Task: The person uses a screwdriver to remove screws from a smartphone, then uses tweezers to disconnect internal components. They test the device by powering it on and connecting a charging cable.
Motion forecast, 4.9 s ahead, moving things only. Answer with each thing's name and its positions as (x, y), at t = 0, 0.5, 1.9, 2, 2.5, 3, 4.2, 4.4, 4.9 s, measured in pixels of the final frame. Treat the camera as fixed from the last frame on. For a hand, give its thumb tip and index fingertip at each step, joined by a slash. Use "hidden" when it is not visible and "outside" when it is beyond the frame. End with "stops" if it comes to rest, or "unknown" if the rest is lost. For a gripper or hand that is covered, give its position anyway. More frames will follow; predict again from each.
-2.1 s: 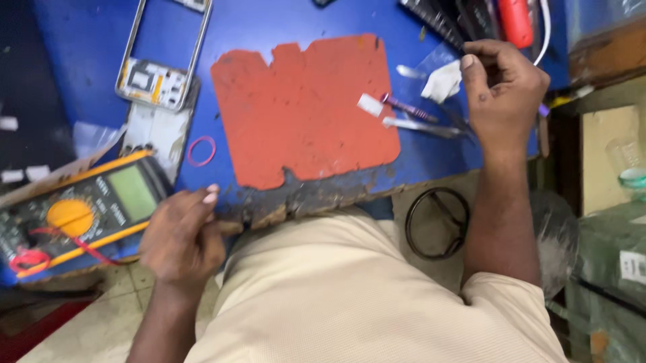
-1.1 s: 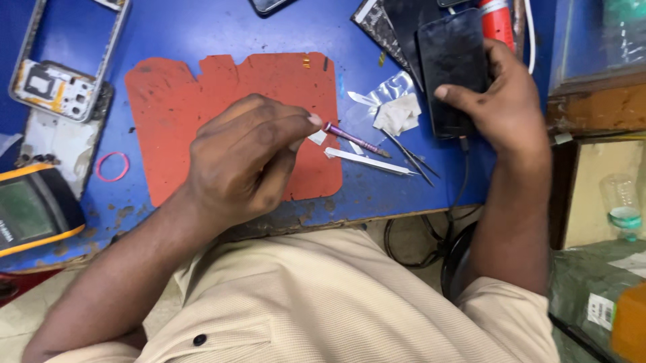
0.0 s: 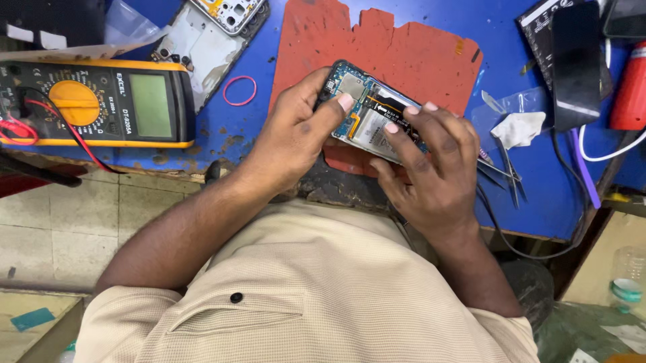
opened smartphone with exposed battery: (378, 114) (367, 123) (369, 132) stops
long silver tweezers: hidden hidden (517, 127) (446, 133) (373, 125) (487, 113) hidden hidden hidden
crumpled white cloth: (518, 129) (518, 129) (518, 129) (518, 129) (518, 129) (518, 129) (400, 102) (400, 105) hidden
black charging cable: (545, 255) (552, 237) stops
left hand: (348, 98)/(362, 93) (340, 108)/(351, 97) (335, 139)/(344, 121) (357, 145)/(357, 122) (359, 142)/(358, 137) (346, 108)/(351, 101) (400, 117)/(411, 97) (401, 129)/(406, 112) (365, 170)/(359, 165)
right hand: (373, 157)/(390, 124) (363, 168)/(383, 118) (495, 138)/(503, 142) (458, 139)/(466, 142) (382, 139)/(403, 128) (498, 129)/(499, 125) (428, 137)/(438, 120) (422, 151)/(420, 135) (403, 173)/(396, 159)

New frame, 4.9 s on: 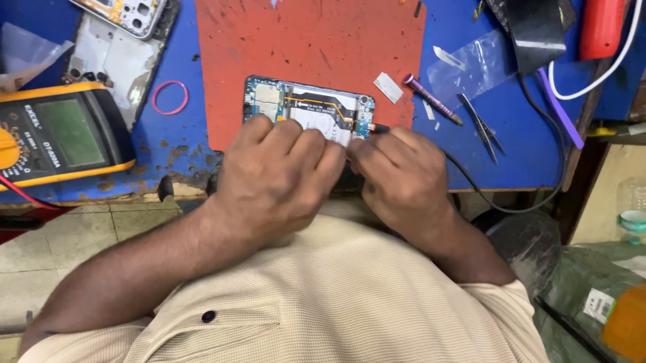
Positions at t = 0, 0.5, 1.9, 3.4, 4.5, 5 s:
opened smartphone with exposed battery: (309, 111) (309, 111) (323, 125) (312, 128) (314, 134) (314, 133)
long silver tweezers: hidden (361, 175) (409, 98) (367, 95) stops
left hand: (321, 165)/(313, 161) (324, 187)/(315, 183) (274, 142)/(279, 117) (275, 140)/(278, 115) (290, 142)/(283, 116) (292, 141)/(282, 115)
right hand: (368, 160)/(354, 147) (396, 169)/(388, 164) (368, 95)/(389, 87) (319, 97)/(341, 83) (316, 101)/(335, 88) (319, 101)/(336, 87)

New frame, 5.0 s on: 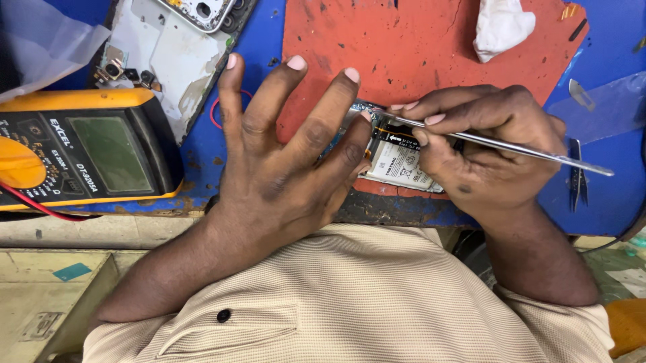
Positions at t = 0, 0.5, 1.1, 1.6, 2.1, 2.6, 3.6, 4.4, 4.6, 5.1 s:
long silver tweezers: (495, 142) (491, 142) (507, 136) (500, 141) (505, 142) (504, 135) (509, 128) (513, 108) (515, 108) (514, 114)
left hand: (362, 157)/(357, 124) (360, 158)/(359, 125) (357, 160)/(359, 126) (357, 158)/(360, 129) (356, 157)/(363, 132) stops
right hand: (416, 123)/(449, 112) (413, 124)/(445, 115) (428, 120)/(453, 111) (427, 121)/(453, 114) (426, 126)/(452, 115) (418, 127)/(441, 119) (428, 132)/(444, 117) (434, 115)/(472, 100) (434, 115)/(472, 101) (433, 118)/(478, 99)

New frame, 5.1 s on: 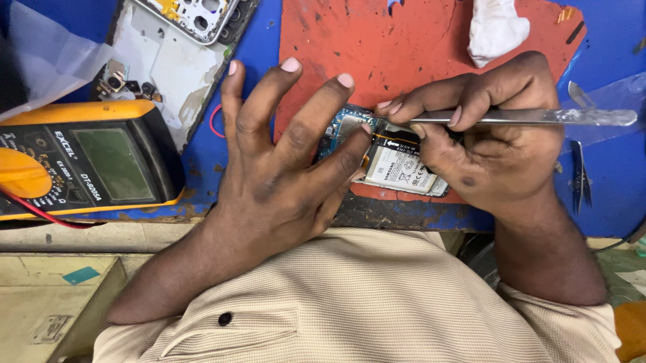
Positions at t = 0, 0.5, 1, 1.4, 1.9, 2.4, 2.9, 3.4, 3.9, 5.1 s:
long silver tweezers: (507, 117) (504, 117) (502, 115) (501, 114) (504, 117) (504, 119) (522, 112) (558, 146) (427, 183) (503, 136)
left hand: (350, 164)/(360, 140) (353, 161)/(359, 138) (353, 156)/(355, 138) (358, 162)/(356, 135) (359, 166)/(360, 138) (359, 164)/(360, 139) (359, 163)/(355, 137) (364, 181)/(363, 123) (345, 182)/(360, 108) (347, 182)/(360, 107)
right hand: (428, 121)/(471, 103) (426, 122)/(470, 102) (425, 123)/(468, 100) (425, 122)/(468, 100) (428, 123)/(469, 102) (428, 125)/(472, 103) (450, 113)/(484, 100) (506, 133)/(498, 120) (412, 150)/(386, 121) (424, 126)/(456, 108)

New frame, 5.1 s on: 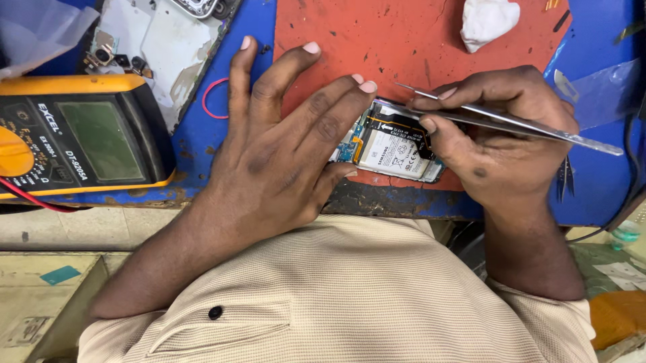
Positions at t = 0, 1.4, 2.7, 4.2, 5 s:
opened smartphone with exposed battery: (384, 140) (385, 143) (380, 144) (416, 149) (416, 149)
long silver tweezers: (510, 122) (513, 111) (405, 162) (536, 108) (536, 108)
left hand: (349, 170)/(367, 91) (348, 170)/(372, 104) (357, 174)/(367, 100) outside unknown
right hand: (431, 112)/(463, 94) (423, 106)/(450, 87) (407, 154)/(388, 115) outside outside

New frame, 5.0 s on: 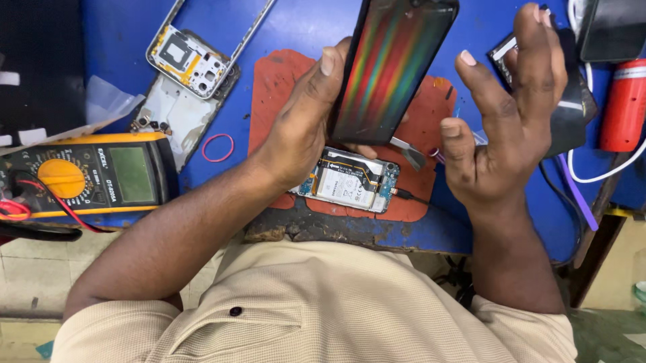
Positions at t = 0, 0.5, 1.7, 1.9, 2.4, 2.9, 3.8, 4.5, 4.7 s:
left hand: (325, 54)/(389, 45) (334, 58)/(390, 55) (320, 56)/(383, 32) (322, 57)/(384, 33) (328, 61)/(389, 44) (340, 73)/(394, 63) (315, 48)/(382, 38) (317, 54)/(381, 41) (317, 56)/(379, 40)
right hand: (447, 123)/(459, 63) (379, 140)/(389, 87) (410, 128)/(401, 109) (409, 126)/(400, 107) (402, 125)/(394, 105) (388, 133)/(381, 102) (405, 141)/(394, 118) (412, 143)/(407, 119) (423, 140)/(410, 117)

